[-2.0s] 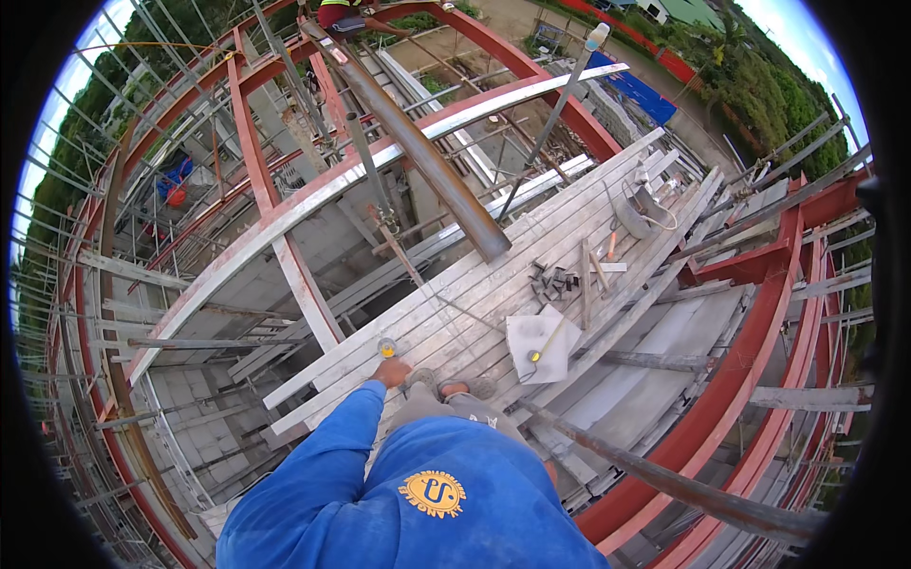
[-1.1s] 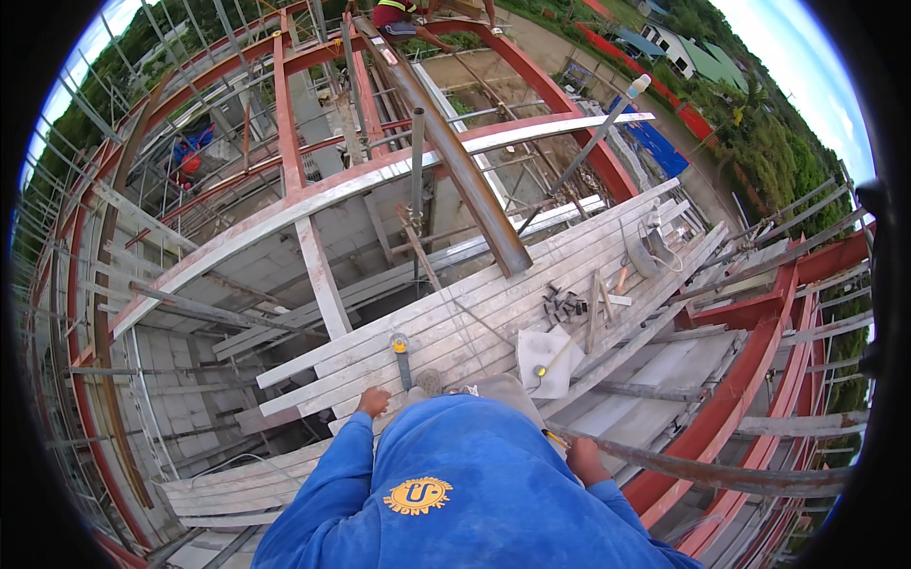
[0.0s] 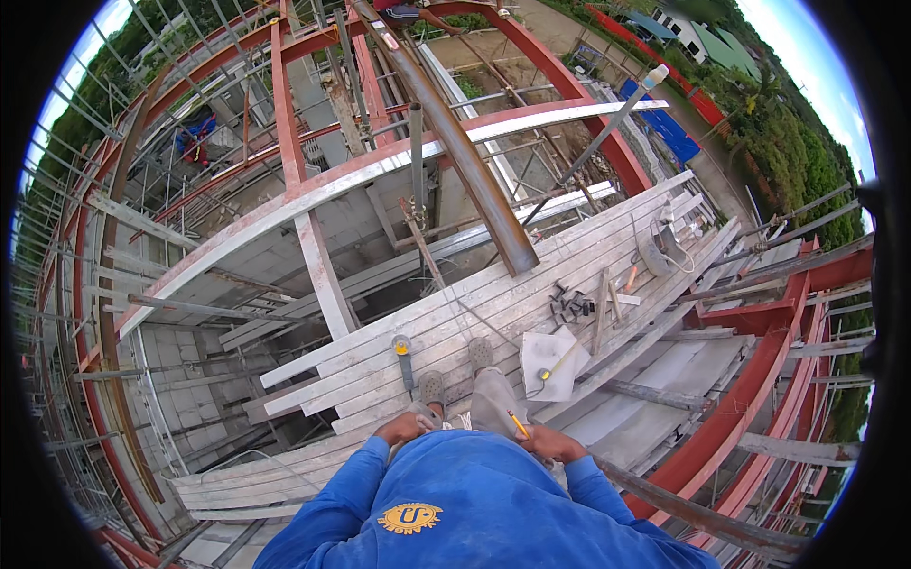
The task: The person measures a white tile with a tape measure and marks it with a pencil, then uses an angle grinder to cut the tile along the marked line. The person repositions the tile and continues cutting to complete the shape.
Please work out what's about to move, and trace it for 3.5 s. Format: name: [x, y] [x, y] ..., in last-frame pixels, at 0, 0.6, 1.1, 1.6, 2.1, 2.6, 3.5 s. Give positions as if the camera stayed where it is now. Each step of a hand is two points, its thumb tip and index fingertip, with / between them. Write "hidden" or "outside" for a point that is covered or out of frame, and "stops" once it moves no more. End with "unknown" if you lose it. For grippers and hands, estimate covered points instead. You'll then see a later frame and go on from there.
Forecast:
yellow tape measure: [544, 374] [544, 374] [544, 374] [540, 359] [488, 319] [480, 322] [480, 322]
yellow pencil: [518, 424] [540, 354] [566, 373] [549, 357] [587, 373] [578, 387] [563, 409]
left hand: [428, 434]/[433, 430] [421, 470]/[424, 469] [453, 346]/[452, 346] [502, 338]/[501, 338] [493, 322]/[488, 317] [510, 320]/[506, 303] [526, 348]/[520, 339]
right hand: [516, 447]/[522, 449] [532, 352]/[535, 369] [556, 370]/[562, 384] [530, 358]/[543, 362] [584, 365]/[581, 369] [573, 382]/[566, 385] [561, 403]/[555, 405]

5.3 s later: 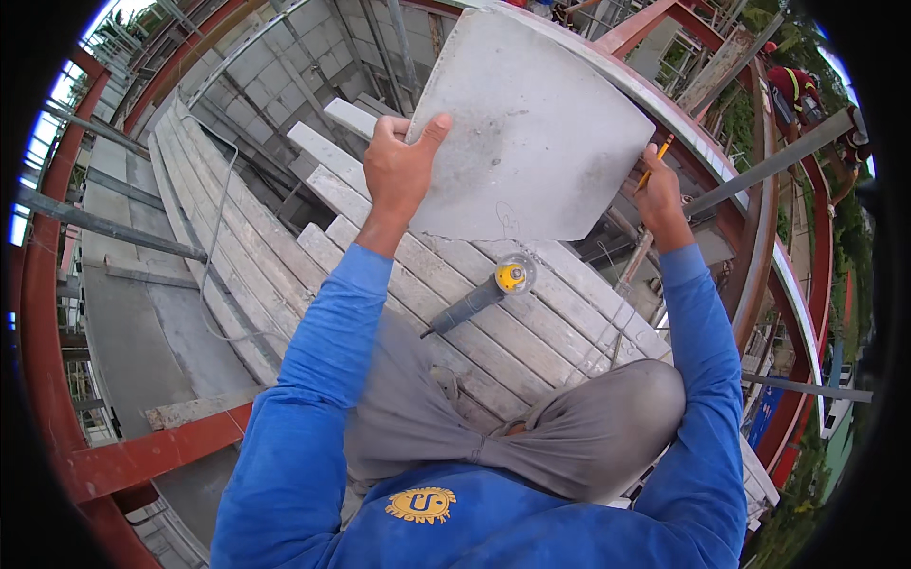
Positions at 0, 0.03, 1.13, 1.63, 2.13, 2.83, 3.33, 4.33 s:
white square tile: [524, 135] [498, 131] [388, 243] [417, 230] [414, 220] [416, 235] [419, 219] [416, 214]
yellow tape measure: [603, 381] [603, 381] [603, 381] [603, 381] hidden hidden hidden [484, 160]
yellow pencil: [655, 162] [631, 146] [437, 171] [602, 134] hidden hidden hidden [442, 138]
left hand: [448, 119]/[410, 130] [421, 119]/[388, 134] [337, 272]/[350, 285] [382, 273]/[388, 292] [360, 259]/[344, 267] [353, 251]/[347, 244] [382, 199]/[367, 190] [432, 128]/[436, 132]
right hand: [650, 144]/[630, 146] [628, 130]/[608, 134] [429, 169]/[432, 179] [590, 140]/[601, 159] [640, 389]/[629, 402] [598, 387]/[589, 398] [588, 379]/[584, 392] [472, 182]/[481, 159]

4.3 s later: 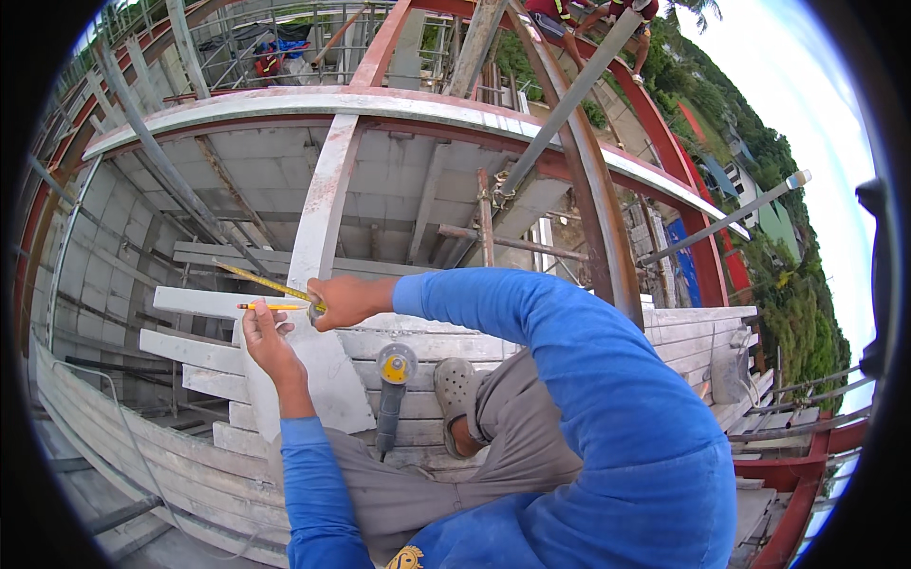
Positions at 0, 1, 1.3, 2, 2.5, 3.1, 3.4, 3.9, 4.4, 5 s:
yellow tape measure: [317, 306] [350, 325] [391, 304] [408, 296] [412, 293] [399, 295] [392, 288] [413, 284] [423, 283] [423, 280]
yellow pencil: [270, 306] [280, 318] [245, 330] [340, 339] [355, 342] [362, 344] [346, 336] [267, 323] [280, 326] [280, 328]
left hand: [257, 305]/[262, 301] [295, 315]/[290, 316] [259, 322]/[256, 323] [351, 339]/[343, 358] [365, 344]/[358, 361] [370, 351]/[360, 371] [353, 336]/[350, 362] [278, 312]/[278, 311] [290, 324]/[288, 322] [293, 324]/[292, 322]
right hand: [320, 329]/[314, 296] [317, 316]/[328, 333] [366, 313]/[375, 319] [401, 302]/[410, 305] [406, 299]/[416, 303] [397, 298]/[409, 299] [390, 292]/[399, 289] [413, 290]/[420, 289] [425, 288]/[433, 288] [425, 286]/[433, 284]

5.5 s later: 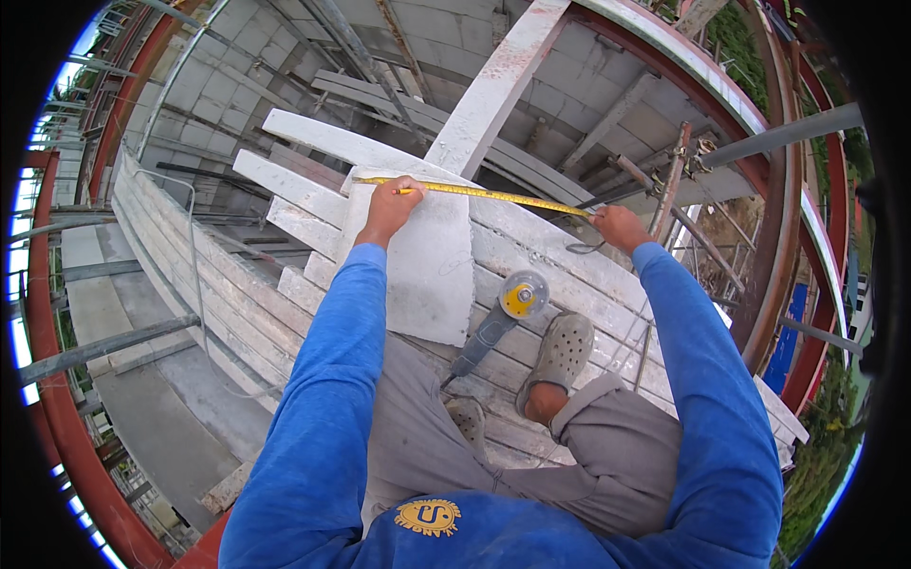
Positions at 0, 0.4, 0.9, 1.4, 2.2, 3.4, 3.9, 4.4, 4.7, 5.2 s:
white square tile: [416, 257] [416, 257] [416, 257] [416, 257] [417, 248] [373, 265] stops
yellow tape measure: [601, 216] [598, 216] [597, 215] [600, 217] [534, 210] [538, 213] [554, 221] stops
yellow pencil: [406, 191] [405, 190] [405, 190] [385, 173] hidden [334, 354] [373, 319] [381, 326] stops
left hand: [421, 193]/[422, 191] [422, 192]/[423, 191] [421, 191]/[422, 190] [404, 181]/[403, 182] [364, 215]/[358, 224] [340, 341]/[336, 339] [380, 309]/[381, 306] [392, 316]/[390, 317] stops
right hand: [591, 219]/[597, 221] [590, 219]/[597, 220] [590, 218]/[597, 220] [593, 218]/[599, 219] [520, 207]/[537, 223] [539, 216]/[554, 212] [544, 229]/[552, 223] stops

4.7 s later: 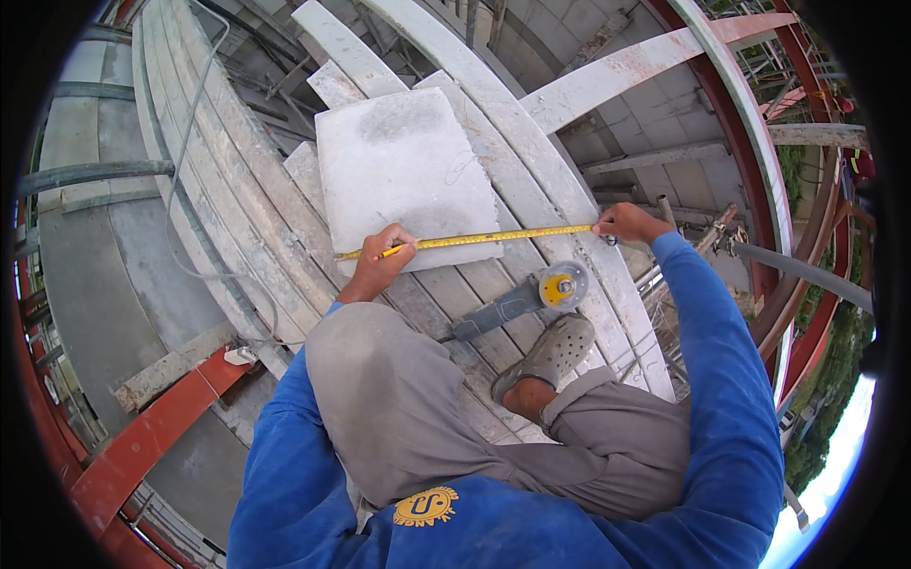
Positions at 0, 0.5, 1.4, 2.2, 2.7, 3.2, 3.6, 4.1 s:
yellow tape measure: [605, 229] [606, 229] [443, 239] [413, 290] [423, 287] [435, 298] stops
yellow pencil: [394, 250] [396, 250] [340, 134] [400, 185] [416, 230] [431, 272] [421, 269] [425, 266]
left hand: [412, 247]/[409, 246] [414, 246]/[411, 245] [354, 99]/[383, 101] [417, 189]/[414, 200] [427, 233]/[425, 238] [438, 267]/[435, 279] stops
right hand: [595, 230]/[601, 229] [596, 230]/[601, 229] [410, 176]/[413, 225] [425, 177]/[437, 172] [399, 163]/[404, 166] [403, 150]/[414, 153] [412, 153]/[424, 125] [413, 165]/[411, 117]

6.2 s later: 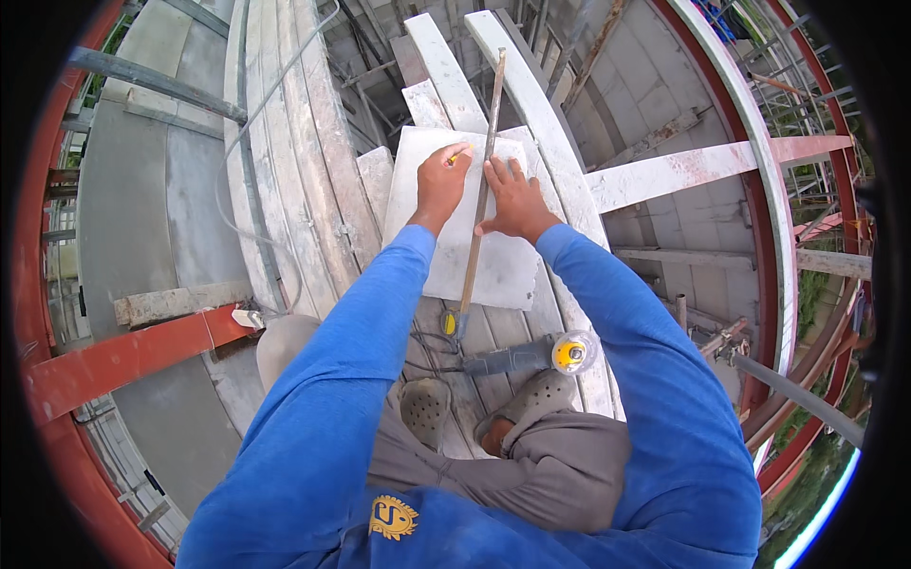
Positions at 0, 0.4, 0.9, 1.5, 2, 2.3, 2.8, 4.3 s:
yellow tape measure: [453, 324] [453, 324] [453, 324] [453, 324] [453, 324] [453, 324] [453, 324] [495, 364]
yellow pencil: [455, 156] [491, 148] [490, 148] [482, 145] [482, 137] hidden hidden [471, 318]
left hand: [465, 152]/[466, 150] [486, 161]/[479, 159] [483, 161]/[473, 164] [485, 164]/[475, 156] [486, 155]/[478, 150] [488, 153]/[482, 150] [471, 243]/[463, 242] [443, 329]/[453, 332]
right hand: [484, 232]/[492, 163] [485, 229]/[491, 160] [484, 229]/[489, 158] [483, 229]/[490, 157] [483, 228]/[487, 156] [486, 227]/[490, 157] [487, 220]/[490, 157] [632, 236]/[620, 232]

